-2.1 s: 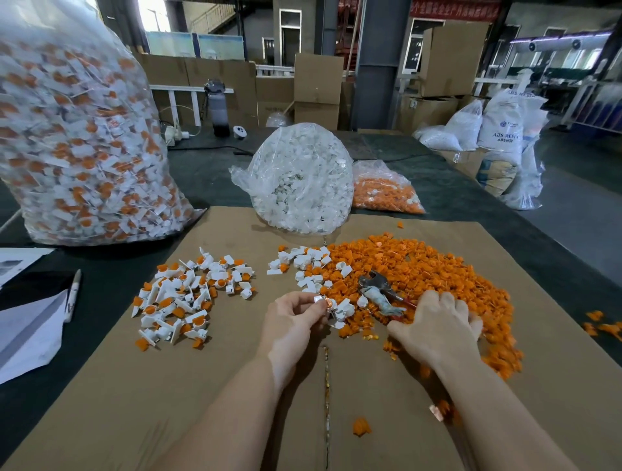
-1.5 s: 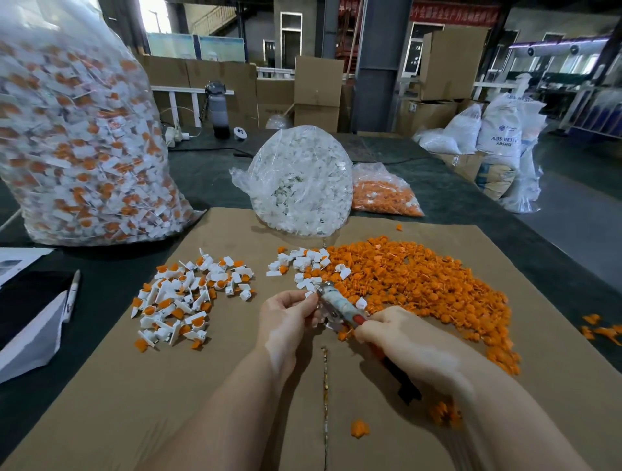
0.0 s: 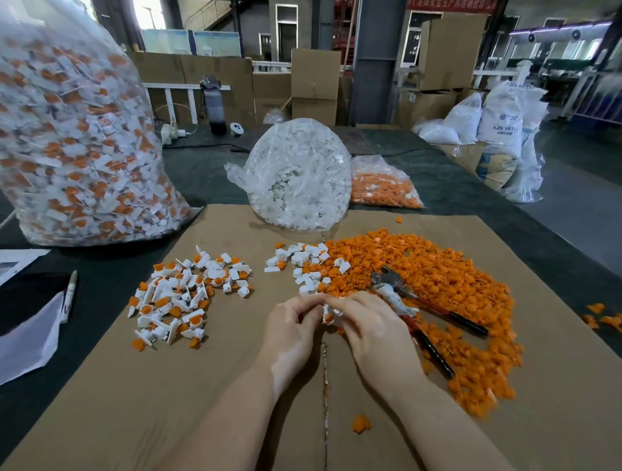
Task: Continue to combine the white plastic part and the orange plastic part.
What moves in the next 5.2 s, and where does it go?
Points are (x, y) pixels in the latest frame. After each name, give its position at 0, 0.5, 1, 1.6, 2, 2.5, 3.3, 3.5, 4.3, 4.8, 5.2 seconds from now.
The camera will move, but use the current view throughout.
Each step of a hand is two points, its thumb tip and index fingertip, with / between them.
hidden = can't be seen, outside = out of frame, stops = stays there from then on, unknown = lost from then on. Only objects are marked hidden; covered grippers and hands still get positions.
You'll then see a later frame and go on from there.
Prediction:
combined white and orange plastic part: (328, 314) (327, 317) (329, 322) (332, 317) (305, 308) (281, 306) (247, 302) stops
white plastic part: hidden hidden hidden hidden hidden hidden (314, 315) (323, 313) (330, 318) stops
orange plastic part: hidden hidden hidden hidden hidden hidden hidden (347, 313) (340, 321) (333, 319) hidden
left hand: (320, 303)/(332, 293) (338, 323)/(339, 299) (337, 326)/(341, 303) (337, 325)/(338, 299) (312, 306)/(314, 294) (256, 302)/(265, 281) (313, 294)/(318, 293) (326, 308)/(328, 297) (331, 314)/(338, 309) (324, 311)/(331, 301) (332, 313)/(333, 302)
right hand: (339, 318)/(329, 302) (338, 320)/(331, 314) (339, 329)/(341, 330) (345, 316)/(341, 314) (353, 315)/(350, 312) (352, 338)/(341, 327) (345, 317)/(343, 310) (350, 314)/(347, 301) (336, 321)/(346, 333) (334, 322)/(329, 301) (333, 323)/(329, 303)

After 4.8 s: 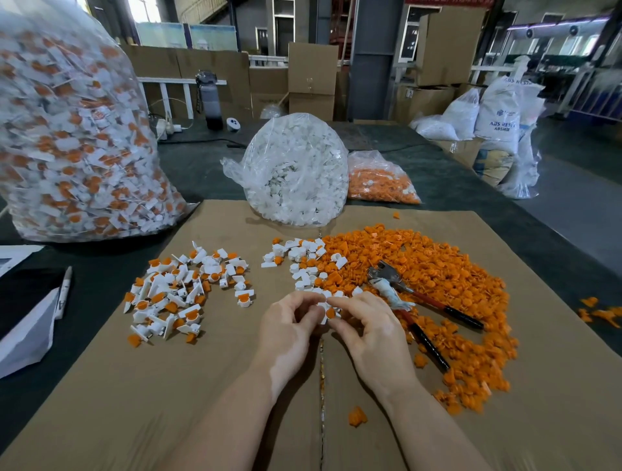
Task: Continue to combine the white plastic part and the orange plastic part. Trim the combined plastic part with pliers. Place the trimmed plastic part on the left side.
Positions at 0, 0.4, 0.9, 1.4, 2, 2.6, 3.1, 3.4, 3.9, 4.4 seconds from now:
pliers with red and black handles: (413, 307) (413, 307) (407, 301) (376, 299) (352, 324) (387, 304) (410, 307) stops
white plastic part: (326, 312) (325, 309) (318, 298) (310, 289) (304, 290) (309, 293) (323, 306) (326, 308) (327, 314) (328, 320)
left hand: (321, 306)/(328, 296) (329, 307)/(330, 297) (325, 299)/(323, 290) (320, 292)/(315, 283) (310, 293)/(310, 286) (313, 294)/(313, 281) (319, 299)/(327, 285) (335, 322)/(333, 294) (336, 321)/(339, 295) (332, 324)/(343, 303)
right hand: (331, 317)/(326, 295) (330, 317)/(326, 298) (396, 305)/(419, 285) (364, 296)/(376, 309) (339, 318)/(353, 333) (359, 302)/(385, 293) (337, 321)/(330, 303) (339, 317)/(336, 308) (336, 321)/(335, 318) (335, 327)/(341, 329)

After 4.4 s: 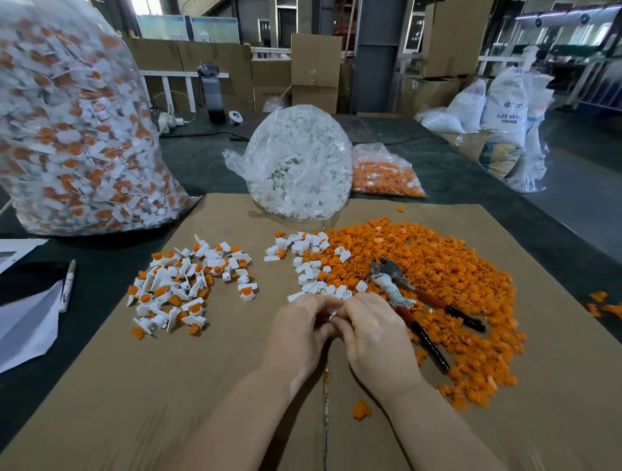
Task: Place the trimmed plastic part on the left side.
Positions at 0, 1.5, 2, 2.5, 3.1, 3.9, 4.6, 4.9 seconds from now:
white plastic part: (332, 314) (330, 312) (317, 300) (273, 292) (226, 284) stops
orange plastic part: hidden hidden (318, 301) (272, 293) (223, 284) stops
white plastic part: hidden hidden hidden hidden hidden (322, 301) (324, 305) (337, 307)
left hand: (336, 317)/(346, 296) (339, 315)/(343, 292) (324, 300)/(322, 281) (245, 281)/(251, 269) (307, 282)/(310, 257) (328, 298)/(329, 278) (331, 305)/(331, 303) (337, 308)/(338, 311)
right hand: (338, 320)/(345, 323) (340, 317)/(341, 314) (357, 308)/(353, 305) (363, 312)/(359, 305) (364, 321)/(358, 288) (351, 302)/(350, 296) (341, 312)/(353, 326) (343, 313)/(355, 329)

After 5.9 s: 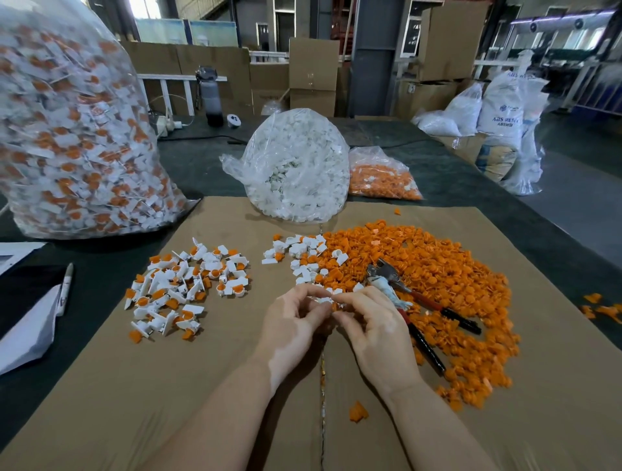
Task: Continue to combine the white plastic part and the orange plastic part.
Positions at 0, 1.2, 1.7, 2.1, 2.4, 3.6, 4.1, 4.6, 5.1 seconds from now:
pliers with red and black handles: (411, 303) (354, 312) (350, 318) (352, 320) (406, 299) (413, 301) stops
white plastic part: (326, 301) (306, 282) (303, 283) (301, 283) hidden hidden (247, 283) stops
orange plastic part: (333, 306) hidden hidden hidden hidden hidden (249, 289) stops
white plastic part: hidden hidden hidden hidden hidden hidden (315, 290) (327, 299) (327, 298)
left hand: (330, 302)/(333, 295) (311, 282)/(308, 276) (306, 284)/(306, 278) (307, 284)/(305, 278) (319, 286)/(328, 275) (264, 287)/(267, 275) (318, 290)/(319, 281) (330, 297)/(331, 299) (328, 297)/(330, 299)
right hand: (335, 310)/(330, 295) (341, 310)/(355, 327) (339, 320)/(351, 328) (332, 318)/(356, 324) (380, 298)/(412, 290) (346, 315)/(346, 295) (342, 311)/(344, 309) (351, 320)/(360, 306) (347, 303)/(347, 299)

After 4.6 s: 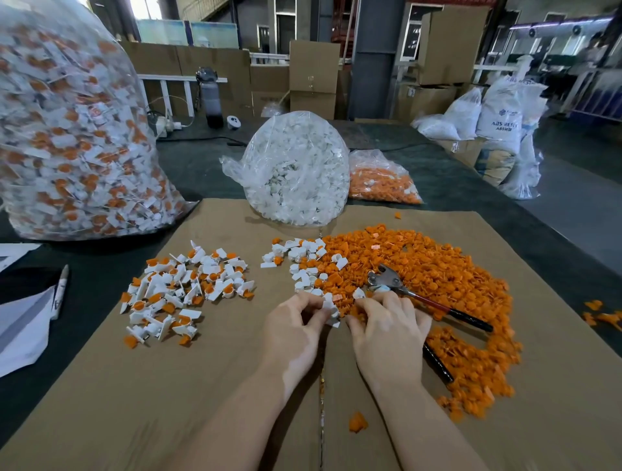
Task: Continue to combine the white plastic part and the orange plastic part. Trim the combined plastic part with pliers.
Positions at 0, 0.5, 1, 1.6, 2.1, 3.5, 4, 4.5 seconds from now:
pliers with red and black handles: (414, 308) (414, 308) (414, 308) (414, 308) (414, 308) (358, 319) (357, 324) (404, 305)
white plastic part: (327, 305) (326, 304) (328, 305) (324, 303) (325, 308) (310, 287) (308, 288) (316, 301)
left hand: (330, 303)/(331, 305) (328, 303)/(330, 304) (328, 306)/(332, 307) (325, 302)/(327, 299) (327, 305)/(331, 297) (315, 287)/(313, 281) (313, 290)/(311, 284) (314, 292)/(326, 280)
right hand: (350, 326)/(360, 311) (347, 309)/(347, 305) (338, 318)/(346, 328) (339, 309)/(338, 301) (335, 319)/(329, 298) (342, 319)/(354, 335) (339, 320)/(352, 329) (376, 301)/(405, 291)

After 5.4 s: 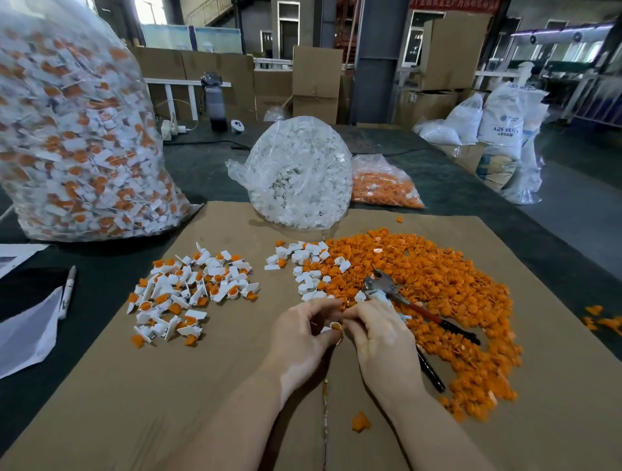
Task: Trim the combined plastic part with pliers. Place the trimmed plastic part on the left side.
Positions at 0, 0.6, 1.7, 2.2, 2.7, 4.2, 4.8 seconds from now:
white plastic part: (335, 326) (332, 320) (333, 320) (316, 304) hidden (246, 300) (246, 300)
orange plastic part: (336, 327) hidden hidden (320, 307) hidden (252, 305) (252, 305)
left hand: (341, 330)/(345, 297) (325, 327)/(340, 296) (346, 329)/(340, 307) (328, 311)/(325, 294) (266, 295)/(248, 269) (343, 308)/(353, 303) (336, 311)/(343, 314)
right hand: (348, 322)/(345, 321) (340, 338)/(338, 332) (343, 330)/(346, 333) (359, 314)/(355, 308) (380, 331)/(372, 319) (359, 325)/(360, 318) (355, 312)/(354, 308)

